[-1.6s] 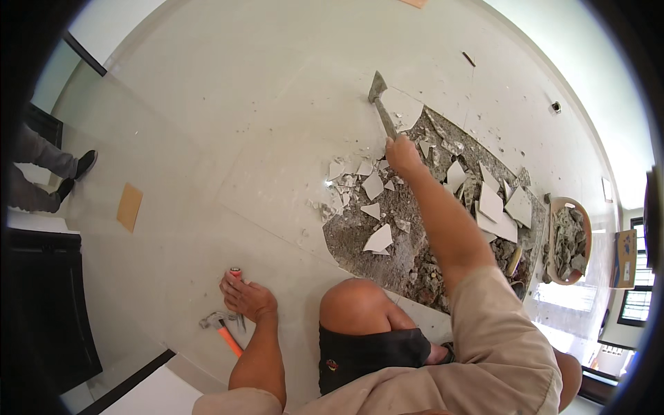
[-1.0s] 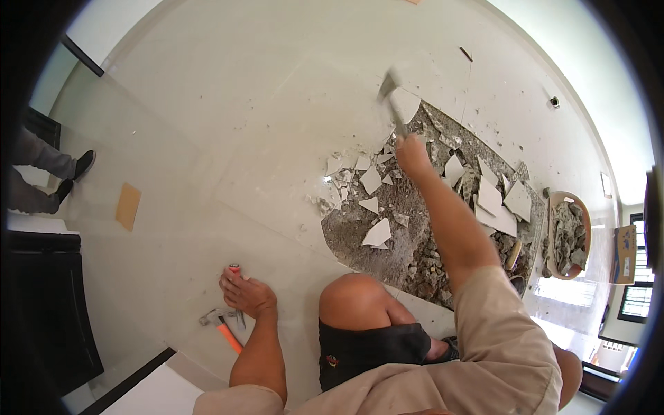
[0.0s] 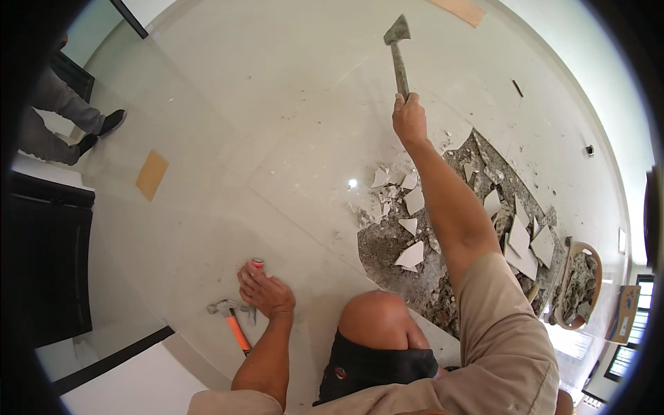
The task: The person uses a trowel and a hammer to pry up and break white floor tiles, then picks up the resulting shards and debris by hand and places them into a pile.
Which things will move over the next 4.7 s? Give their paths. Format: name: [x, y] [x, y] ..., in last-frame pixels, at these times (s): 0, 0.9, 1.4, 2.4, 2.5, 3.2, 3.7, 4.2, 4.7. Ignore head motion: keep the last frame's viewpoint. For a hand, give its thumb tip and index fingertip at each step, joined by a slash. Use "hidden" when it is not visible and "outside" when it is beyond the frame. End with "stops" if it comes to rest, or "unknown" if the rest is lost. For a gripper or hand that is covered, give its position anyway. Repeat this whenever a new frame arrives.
hatchet with wooden handle: [399, 64] [394, 80] [409, 79] [380, 91] [381, 81] [366, 95] [362, 114] [349, 121] [343, 154]
right hand: [396, 97]/[406, 103] [398, 101]/[410, 106] [409, 110]/[417, 117] [389, 115]/[399, 119] [388, 116]/[398, 120] [379, 132]/[392, 135] [380, 141]/[392, 142] [370, 157]/[383, 157] [369, 182]/[381, 182]

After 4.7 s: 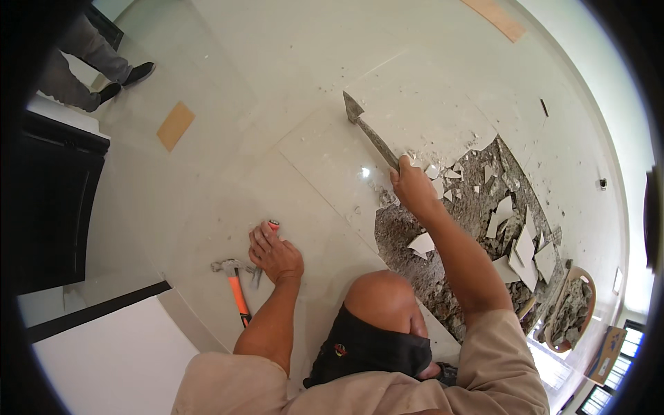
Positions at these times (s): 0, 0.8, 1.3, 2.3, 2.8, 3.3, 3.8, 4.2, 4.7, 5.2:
hatchet with wooden handle: [371, 134] [436, 107] [463, 107] [484, 139] [453, 153] [428, 148] [411, 153] [400, 191] [402, 231] [396, 173]
right hand: [392, 165]/[403, 167] [445, 133]/[453, 139] [462, 139]/[469, 149] [482, 171]/[489, 176] [456, 186]/[464, 191] [439, 179]/[449, 184] [419, 194]/[430, 199] [409, 218]/[409, 234] [414, 278]/[419, 270] [413, 212]/[424, 212]

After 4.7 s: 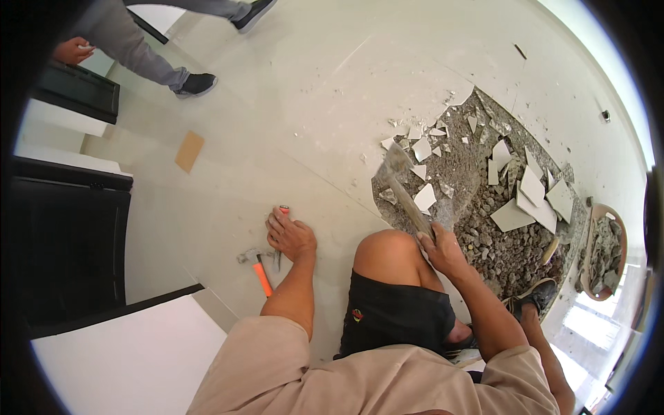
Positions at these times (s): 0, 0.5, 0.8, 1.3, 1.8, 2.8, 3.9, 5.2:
hatchet with wooden handle: [404, 195] [385, 144] [399, 133] [411, 99] [444, 108] [404, 95] [383, 154] [383, 154]
left hand: [293, 221]/[274, 208] [297, 219]/[278, 205] [298, 221]/[280, 208] [293, 225]/[274, 211] [298, 225]/[280, 211] [288, 225]/[271, 212] [286, 232]/[268, 218] [285, 234]/[266, 222]
right hand: [422, 236]/[427, 228] [407, 173]/[418, 171] [416, 163]/[427, 165] [424, 131]/[437, 135] [451, 134]/[462, 141] [417, 124]/[428, 129] [453, 121]/[453, 119] [397, 148]/[400, 140]

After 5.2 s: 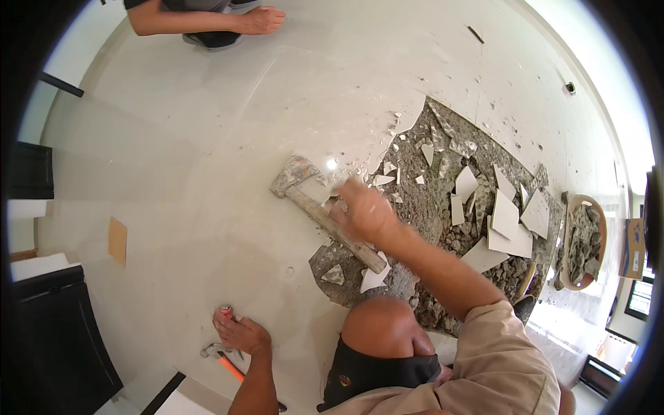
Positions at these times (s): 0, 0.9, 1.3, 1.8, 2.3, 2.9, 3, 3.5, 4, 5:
hatchet with wooden handle: [320, 214] [364, 148] [324, 176] [314, 219] [317, 242] [303, 243] [287, 232] [297, 179] [344, 143] [390, 131]
left hand: [239, 317]/[216, 311] [244, 311]/[219, 302] [245, 308]/[221, 300] [246, 307]/[223, 298] [246, 308]/[221, 300] [249, 307]/[223, 300] [247, 307]/[221, 300] [249, 305]/[224, 297] [244, 309]/[220, 301] [241, 309]/[217, 300]
right hand: [337, 208]/[339, 194] [381, 189]/[386, 159] [352, 218]/[345, 181] [353, 253]/[338, 225] [363, 271]/[341, 248] [351, 264]/[326, 245] [331, 262]/[304, 240] [326, 209]/[317, 177] [362, 184]/[362, 150] [404, 176]/[406, 145]

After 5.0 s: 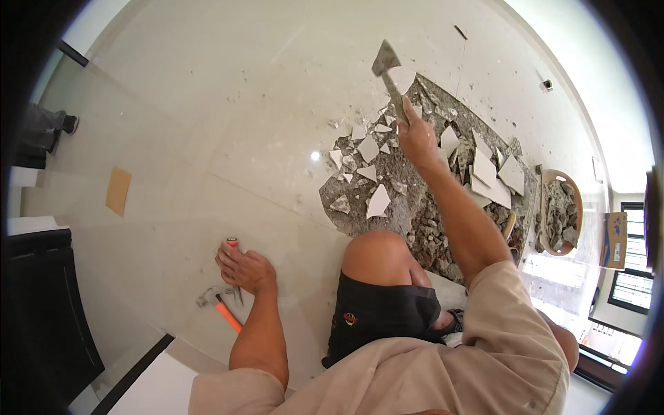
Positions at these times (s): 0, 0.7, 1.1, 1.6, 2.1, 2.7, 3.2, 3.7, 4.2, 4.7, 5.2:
hatchet with wooden handle: [393, 91] [437, 197] [448, 226] [422, 225] [421, 232] [421, 232] [421, 232] [421, 232] [421, 232] [421, 232] [413, 229]
chisel with red-orange grip: [234, 269] [243, 263] [240, 264] [233, 261] [233, 264] [238, 263] [241, 262] [240, 260] [243, 262] [241, 258] [234, 206]
metal trowel with wooden handle: [508, 226] [508, 226] [508, 226] [508, 226] [464, 216] [382, 201] [418, 165] [408, 206] [389, 265] [454, 188] [468, 214]
left hand: [246, 253]/[224, 242] [253, 245]/[229, 235] [248, 240]/[230, 231] [237, 246]/[228, 232] [239, 248]/[226, 235] [247, 247]/[232, 234] [249, 246]/[234, 233] [249, 242]/[235, 228] [251, 245]/[235, 227] [250, 240]/[234, 228] [242, 199]/[231, 187]
right hand: [403, 126]/[405, 103] [438, 218]/[449, 208] [450, 241]/[457, 229] [423, 250]/[432, 240] [508, 217]/[512, 215] [397, 216]/[391, 227] [425, 181]/[417, 186] [439, 219]/[426, 225] [417, 264]/[416, 263] [462, 210]/[457, 203] [419, 247]/[425, 233]

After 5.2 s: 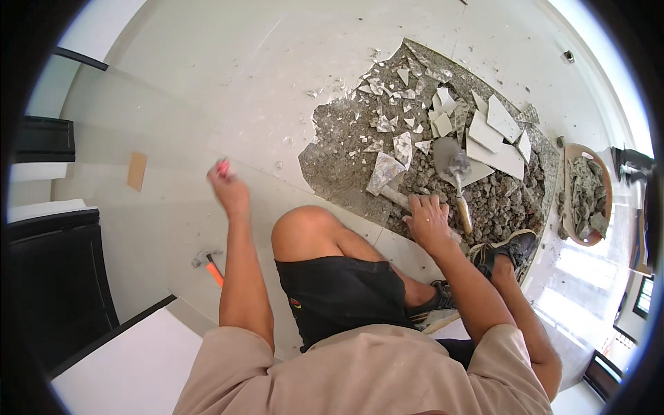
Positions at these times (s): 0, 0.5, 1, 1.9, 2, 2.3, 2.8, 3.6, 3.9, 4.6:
hatchet with wooden handle: [396, 196] [477, 199] [441, 157] [431, 161] [423, 154] [421, 156] [408, 155] [431, 164] [416, 167] [423, 139]
chisel with red-orange grip: [222, 176] [376, 126] [381, 109] [384, 108] [376, 111] [374, 108] [375, 105] [362, 119] [328, 107] [356, 102]
left hand: [229, 170]/[219, 160] [389, 122]/[396, 119] [408, 122]/[398, 116] [410, 123]/[402, 116] [403, 125]/[395, 118] [397, 122]/[392, 117] [403, 121]/[393, 113] [391, 121]/[385, 119] [357, 100]/[353, 101] [379, 106]/[373, 105]
right hand: [408, 218]/[414, 203] [458, 211]/[463, 212] [435, 170]/[429, 167] [420, 161]/[414, 168] [417, 158]/[413, 169] [411, 161]/[410, 171] [394, 155]/[394, 165] [421, 171]/[417, 180] [410, 176]/[409, 186] [420, 147]/[407, 159]

